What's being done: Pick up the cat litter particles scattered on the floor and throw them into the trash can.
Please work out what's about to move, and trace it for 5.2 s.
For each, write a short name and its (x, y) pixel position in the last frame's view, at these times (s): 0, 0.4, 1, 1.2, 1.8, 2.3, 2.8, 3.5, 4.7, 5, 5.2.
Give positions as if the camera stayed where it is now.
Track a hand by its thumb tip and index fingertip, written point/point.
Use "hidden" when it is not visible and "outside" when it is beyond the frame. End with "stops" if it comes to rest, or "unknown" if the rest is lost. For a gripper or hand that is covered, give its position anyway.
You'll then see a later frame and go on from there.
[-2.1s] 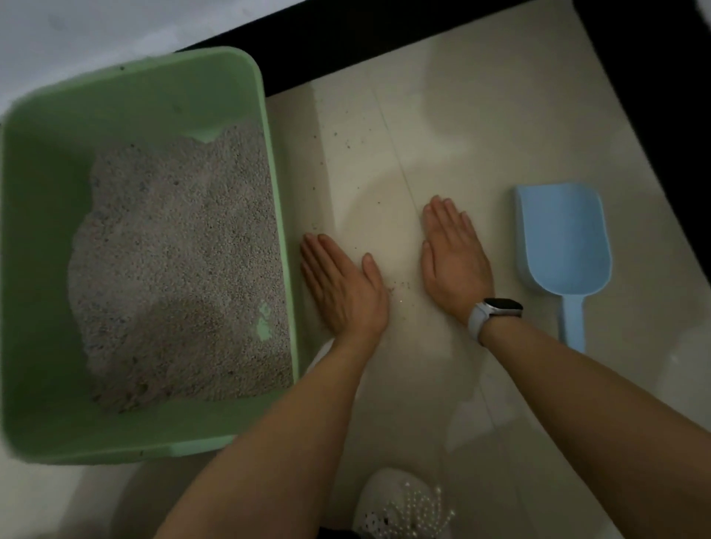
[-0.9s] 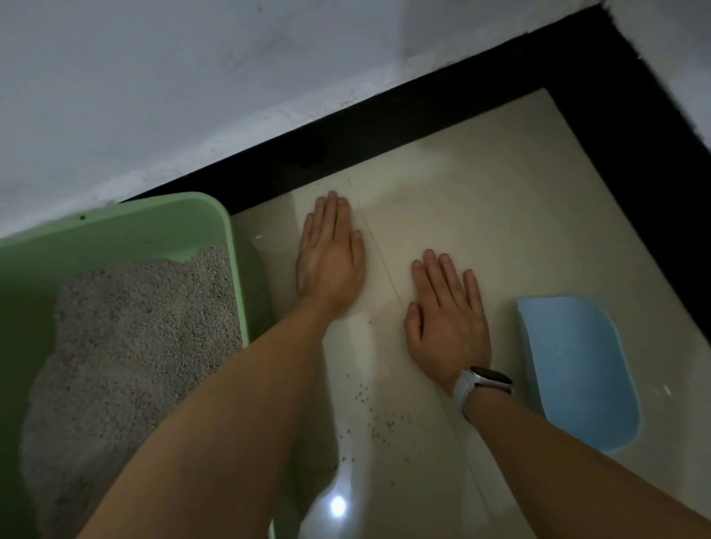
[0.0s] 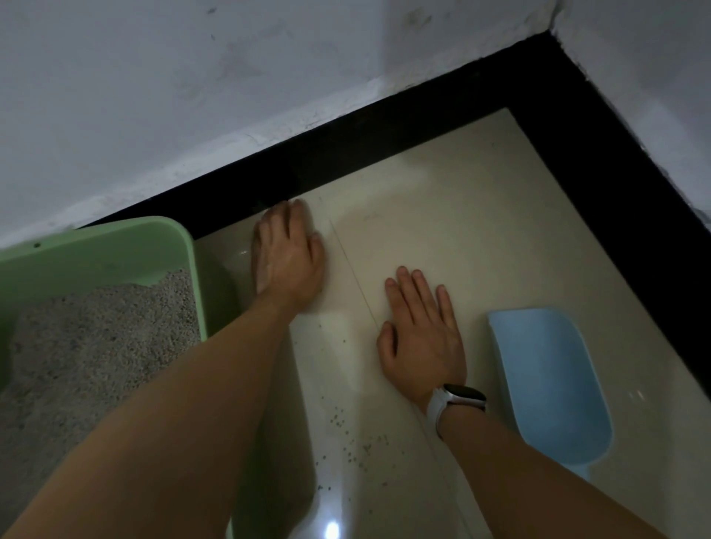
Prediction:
loose grey cat litter particles: (351, 447) (351, 447) (351, 447) (351, 447) (351, 447) (351, 447) (351, 447) (349, 343) (353, 411) (367, 487) (330, 461)
left hand: (315, 229)/(293, 195) (319, 226)/(288, 193) (320, 218)/(291, 198) (332, 248)/(306, 215) (326, 219)/(301, 187) (325, 232)/(315, 223) (320, 211)/(310, 189) (339, 368)/(335, 334) (328, 460)/(307, 411) (303, 466)/(285, 421) (307, 478)/(294, 434)
right hand: (388, 320)/(394, 279) (390, 321)/(395, 280) (391, 321)/(396, 280) (390, 321)/(395, 280) (390, 320)/(396, 279) (390, 320)/(396, 277) (390, 321)/(394, 279) (379, 314)/(382, 268) (347, 346)/(332, 301) (351, 436)/(329, 401) (371, 519)/(342, 481)

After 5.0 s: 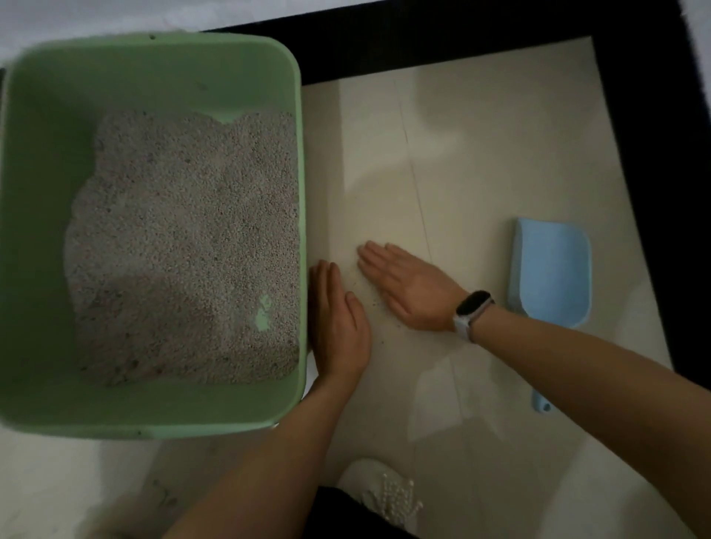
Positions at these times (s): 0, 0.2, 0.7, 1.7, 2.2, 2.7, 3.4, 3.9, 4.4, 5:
loose grey cat litter particles: (381, 328) (358, 301) (367, 320) (386, 361) (386, 361) (379, 362) (350, 384) (328, 400) (321, 415) (311, 433)
left hand: (346, 289)/(328, 264) (345, 301)/(333, 276) (348, 350)/(340, 315) (349, 449)/(368, 393) (363, 375)/(358, 320) (371, 360)/(364, 303) (330, 417)/(337, 370) (276, 438)/(280, 384) (252, 462)/(268, 385) (266, 456)/(286, 403)
right hand: (380, 285)/(364, 260) (387, 339)/(365, 316) (360, 307)/(348, 278) (453, 477)/(442, 411) (416, 358)/(432, 314) (397, 370)/(396, 331) (366, 387)/(359, 347) (338, 421)/(337, 376) (303, 429)/(315, 385) (354, 403)/(360, 354)

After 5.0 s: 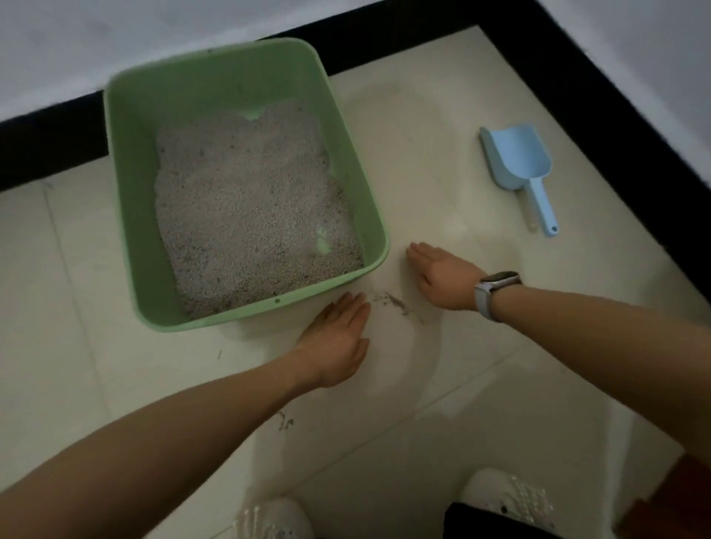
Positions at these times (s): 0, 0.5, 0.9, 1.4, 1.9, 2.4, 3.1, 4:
loose grey cat litter particles: (396, 302) (385, 306) (376, 309) (371, 311) (369, 314) (370, 332) hidden (376, 332)
left hand: (367, 332)/(367, 292) (343, 356)/(341, 332) (317, 350)/(324, 329) (239, 390)/(239, 361) (312, 372)/(314, 347) (314, 373)/(312, 341) (318, 375)/(316, 346) (319, 354)/(317, 333)
right hand: (419, 273)/(410, 241) (372, 310)/(374, 277) (387, 340)/(384, 308) (373, 327)/(381, 291) (385, 358)/(378, 326) (366, 342)/(379, 303) (370, 366)/(369, 334) (392, 336)/(398, 344)

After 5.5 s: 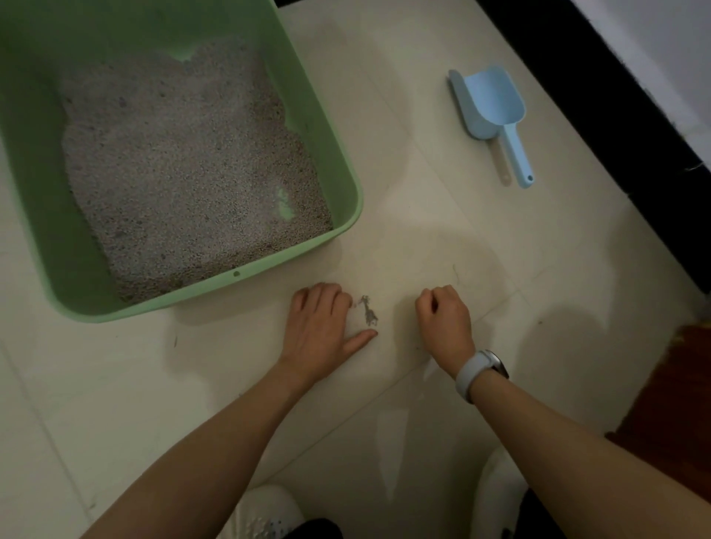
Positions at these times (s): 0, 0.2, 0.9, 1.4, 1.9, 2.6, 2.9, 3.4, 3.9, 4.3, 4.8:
left hand: (373, 325)/(345, 302) (383, 322)/(346, 300) (360, 292)/(355, 304) (279, 334)/(265, 362) unknown
right hand: (426, 291)/(431, 314) (425, 293)/(429, 316) (425, 288)/(429, 310) (328, 339)/(349, 341) outside unknown

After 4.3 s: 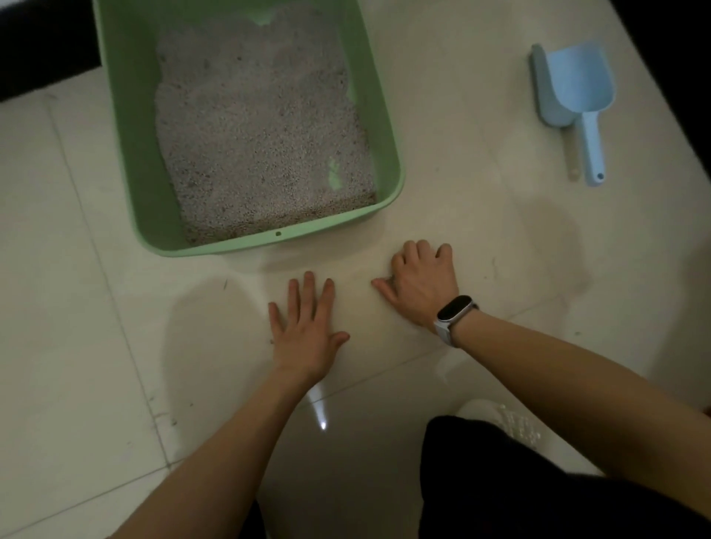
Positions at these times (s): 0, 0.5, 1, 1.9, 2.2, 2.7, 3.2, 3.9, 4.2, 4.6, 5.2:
left hand: (346, 325)/(326, 273) (349, 323)/(327, 275) (399, 300)/(363, 298) (384, 266)/(381, 277) (378, 263)/(379, 275) (306, 282)/(302, 302) (279, 292)/(272, 316) outside outside outside outside
right hand: (377, 279)/(409, 280) (399, 273)/(399, 282) (445, 261)/(443, 279) (438, 263)/(437, 283) (449, 257)/(445, 279) (401, 268)/(411, 281) (391, 278)/(391, 290) outside outside outside outside

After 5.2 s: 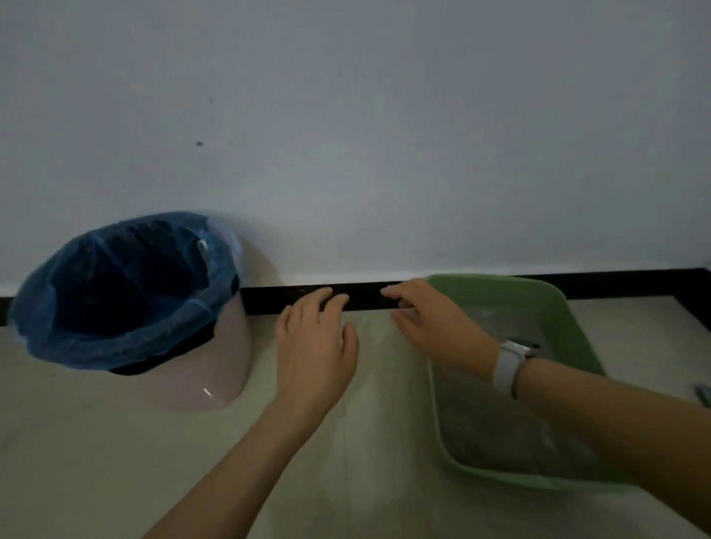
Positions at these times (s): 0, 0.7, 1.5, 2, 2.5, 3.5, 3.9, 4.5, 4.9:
left hand: (349, 324)/(344, 302) outside/(567, 537) outside/(547, 533) outside outside outside outside outside outside
right hand: (391, 309)/(380, 287) outside outside outside outside outside outside outside outside

